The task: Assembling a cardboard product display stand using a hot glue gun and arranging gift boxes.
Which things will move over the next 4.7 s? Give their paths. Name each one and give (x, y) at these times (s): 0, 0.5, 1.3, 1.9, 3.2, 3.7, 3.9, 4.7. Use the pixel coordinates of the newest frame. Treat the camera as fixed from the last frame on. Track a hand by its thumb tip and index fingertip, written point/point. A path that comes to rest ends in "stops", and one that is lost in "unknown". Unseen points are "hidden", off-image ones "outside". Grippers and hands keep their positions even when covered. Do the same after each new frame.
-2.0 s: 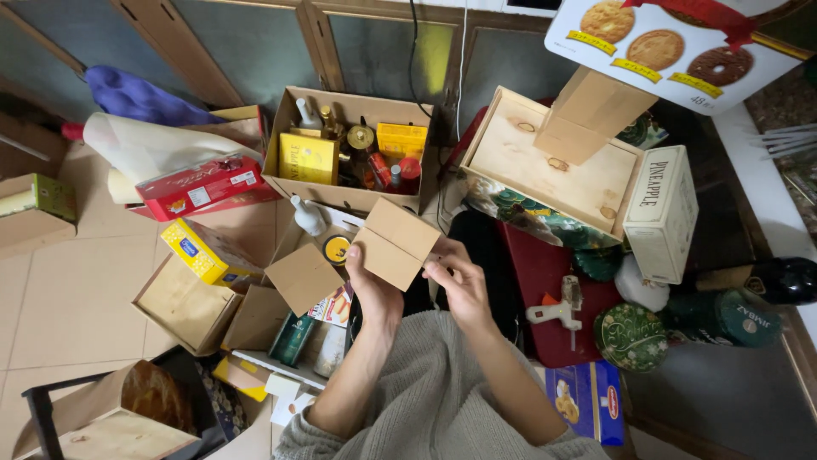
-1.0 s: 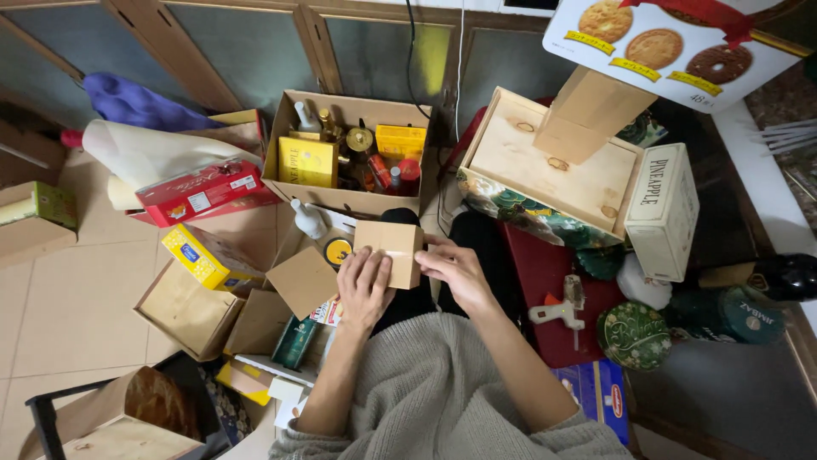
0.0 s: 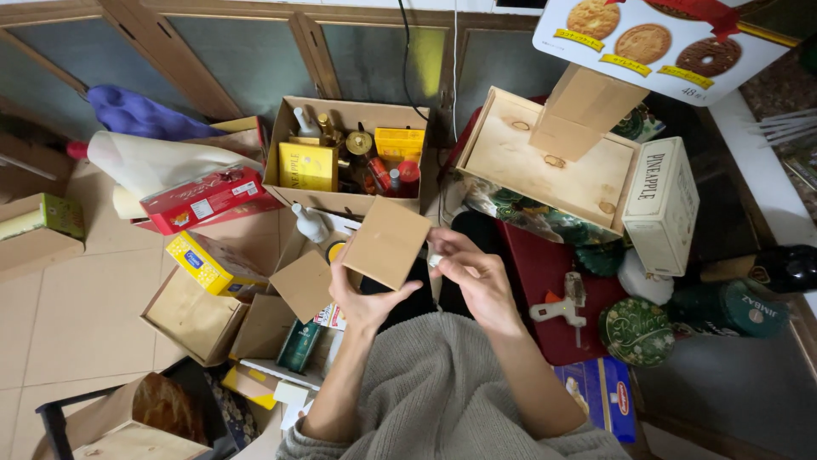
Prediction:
small brown cardboard box: (386, 243) (385, 240) (389, 246) (395, 250) (421, 251) (401, 247) (397, 250) (431, 242)
left hand: (422, 280)/(357, 241) (421, 276)/(357, 240) (363, 260)/(358, 246) (346, 250)/(376, 243) (368, 242)/(396, 239) (430, 288)/(369, 245) (374, 263)/(352, 251) (397, 261)/(390, 233)
right hand: (436, 260)/(428, 270) (435, 266)/(425, 272) (432, 269)/(427, 280) (432, 279)/(426, 285) (451, 279)/(457, 287) (445, 270)/(438, 278) (447, 272)/(439, 286) (443, 277)/(437, 299)

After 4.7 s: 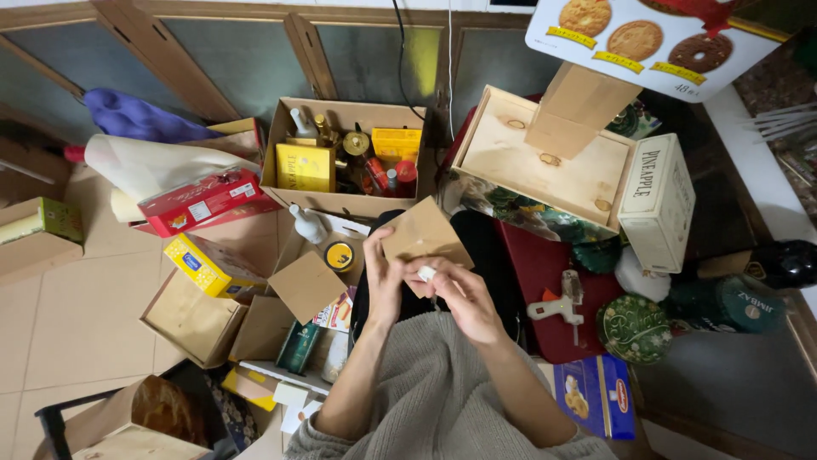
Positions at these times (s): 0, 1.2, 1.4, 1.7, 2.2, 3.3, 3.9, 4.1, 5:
small brown cardboard box: (425, 240) (398, 248) (408, 253) (420, 255) (542, 280) (541, 265) (544, 272) stops
small roll of clear tape: (426, 272) hidden hidden hidden (572, 280) (540, 256) (547, 261) (538, 256) (538, 253)
gold-handled scissors: hidden hidden hidden outside outside outside outside outside (601, 322)
left hand: (392, 260)/(384, 233) (347, 240)/(357, 241) (395, 252)/(380, 243) (436, 281)/(407, 236) (520, 293)/(515, 235) (546, 288)/(538, 262) (549, 272)/(546, 266) (541, 267)/(550, 260) (539, 264)/(557, 257)
right hand: (437, 275)/(431, 297) (429, 267)/(431, 274) (439, 264)/(442, 268) (450, 276)/(462, 275) (545, 289)/(560, 281) (628, 304)/(642, 287) outside outside (600, 337)/(606, 317)

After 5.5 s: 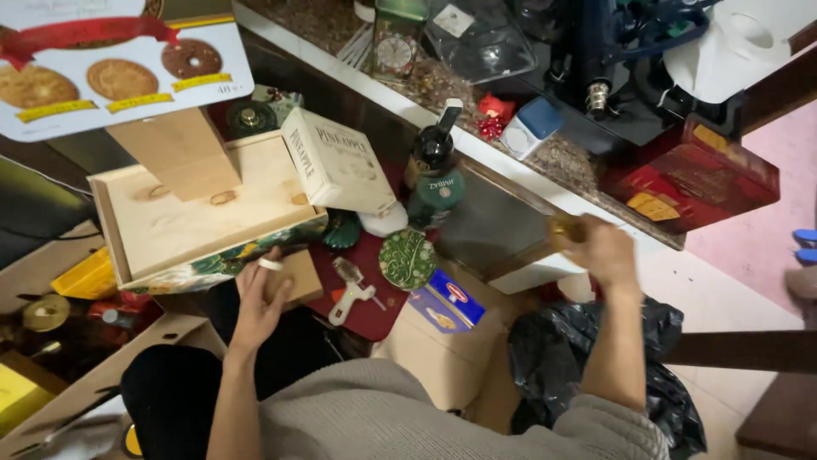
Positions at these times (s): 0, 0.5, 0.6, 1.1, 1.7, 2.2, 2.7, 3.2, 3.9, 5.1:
small brown cardboard box: (295, 279) (290, 281) (293, 279) (209, 231) (202, 209) (200, 209) (205, 209) (205, 209) (200, 213) (185, 193)
small roll of clear tape: (269, 264) (262, 267) (251, 256) (148, 221) (138, 245) (155, 242) (294, 280) (289, 285) stops
gold-handled scissors: (566, 230) (581, 192) (570, 181) (543, 178) stops
dark green shell-shaped tin: (340, 230) (340, 230) (340, 230) (340, 230) (340, 230) (340, 230) (340, 230) (330, 230) (345, 204) (222, 208)
left hand: (294, 285)/(283, 257) (301, 303)/(271, 254) (295, 294)/(255, 256) (197, 227)/(164, 226) (195, 256)/(141, 237) (200, 254)/(164, 237) (300, 284)/(294, 283) (282, 288)/(270, 274) (205, 251)/(161, 211) (207, 252)/(158, 207)
right hand: (552, 244)/(570, 231) (574, 193)/(592, 189) (568, 188)/(584, 181) (504, 175)/(500, 171) (213, 246)/(221, 199) (221, 241)/(213, 186) (331, 239)/(327, 232) (315, 251)/(340, 217) (319, 235)/(352, 183) (213, 229)/(232, 186)

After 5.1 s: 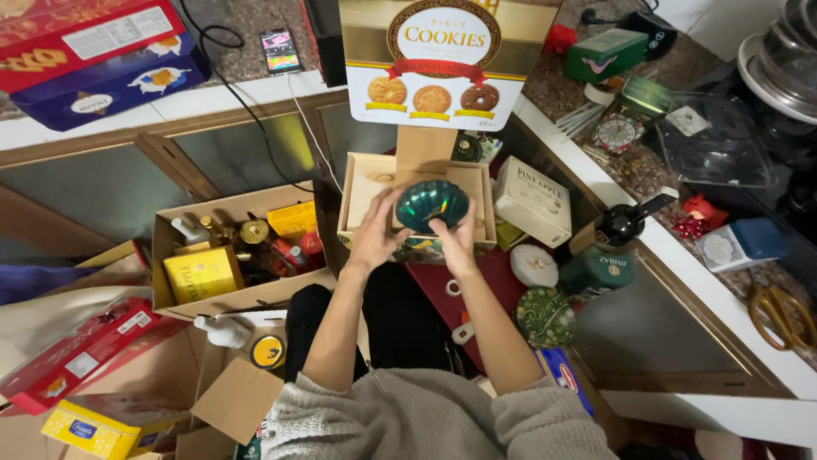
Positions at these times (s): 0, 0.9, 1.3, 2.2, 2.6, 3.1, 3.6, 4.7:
dark green shell-shaped tin: (431, 206) (419, 229) (427, 229) (424, 227) (421, 220) (421, 221) (422, 220) (504, 263)
left hand: (414, 232)/(403, 186) (415, 257)/(412, 185) (412, 249)/(392, 183) (388, 230)/(389, 175) (382, 234)/(389, 175) (394, 201)/(395, 185) (385, 233)/(398, 176) (436, 226)/(419, 180)
right hand: (428, 218)/(457, 193) (407, 245)/(440, 214) (414, 245)/(444, 216) (414, 243)/(443, 208) (415, 236)/(450, 211) (414, 235)/(444, 215) (417, 234)/(450, 212) (513, 267)/(529, 262)

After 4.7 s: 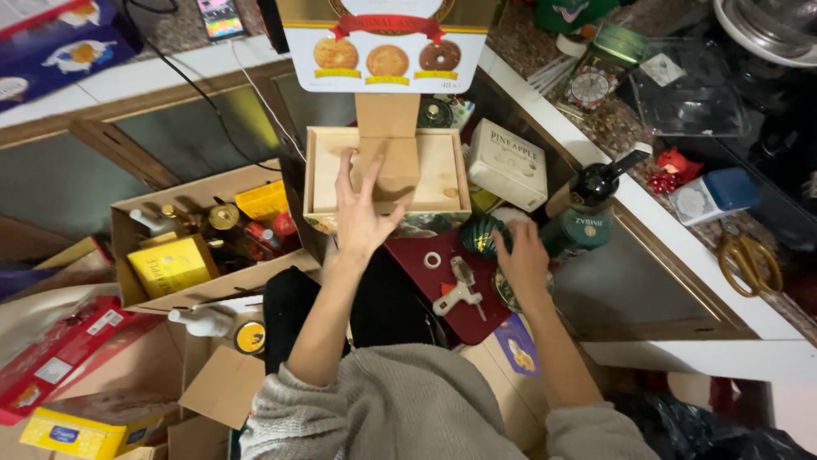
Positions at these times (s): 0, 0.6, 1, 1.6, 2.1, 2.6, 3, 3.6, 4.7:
small brown cardboard box: (388, 166) (360, 183) (325, 212) (310, 236) (300, 245) (280, 252) (281, 256) (290, 256) (320, 208)
white hot glue gun: (460, 291) (461, 293) (457, 290) (449, 285) (433, 232) (377, 188) (356, 177) (387, 173) (412, 174)
left hand: (409, 203)/(387, 156) (366, 198)/(325, 181) (294, 237)/(310, 215) (273, 271)/(298, 234) (269, 275)/(287, 244) (250, 282)/(266, 253) (252, 285)/(268, 256) (258, 283)/(274, 255) (284, 230)/(310, 203)
right hand: (493, 238)/(509, 231) (446, 308)/(449, 292) (438, 300)/(443, 285) (461, 307)/(463, 291) (432, 225)/(428, 215) (405, 188)/(411, 203) (401, 179)/(405, 200) (410, 181)/(413, 194) (413, 209)/(414, 202)

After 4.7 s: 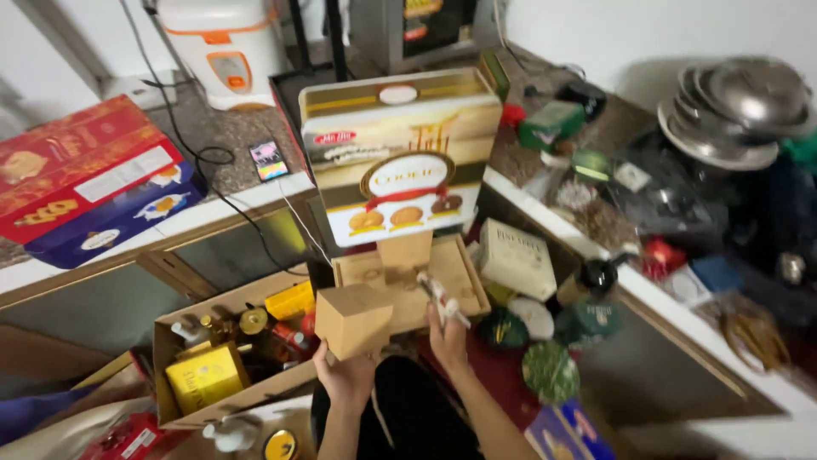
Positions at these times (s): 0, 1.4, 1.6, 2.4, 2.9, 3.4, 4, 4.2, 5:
small brown cardboard box: (354, 319) (356, 318) (353, 321) (337, 315) stops
white hot glue gun: (442, 303) (441, 305) (442, 299) (452, 299) (468, 300) (458, 292) (419, 298) (421, 297) (446, 291)
left hand: (324, 343)/(344, 315) (327, 337)/(344, 309) (326, 345)/(341, 316) (311, 335)/(325, 313) stops
right hand: (432, 312)/(433, 305) (428, 310)/(436, 301) (432, 308)/(437, 300) (441, 308)/(444, 307) (453, 309)/(463, 306) (447, 301)/(454, 301) (410, 308)/(423, 305) (412, 307)/(424, 304) (435, 301)/(449, 309)

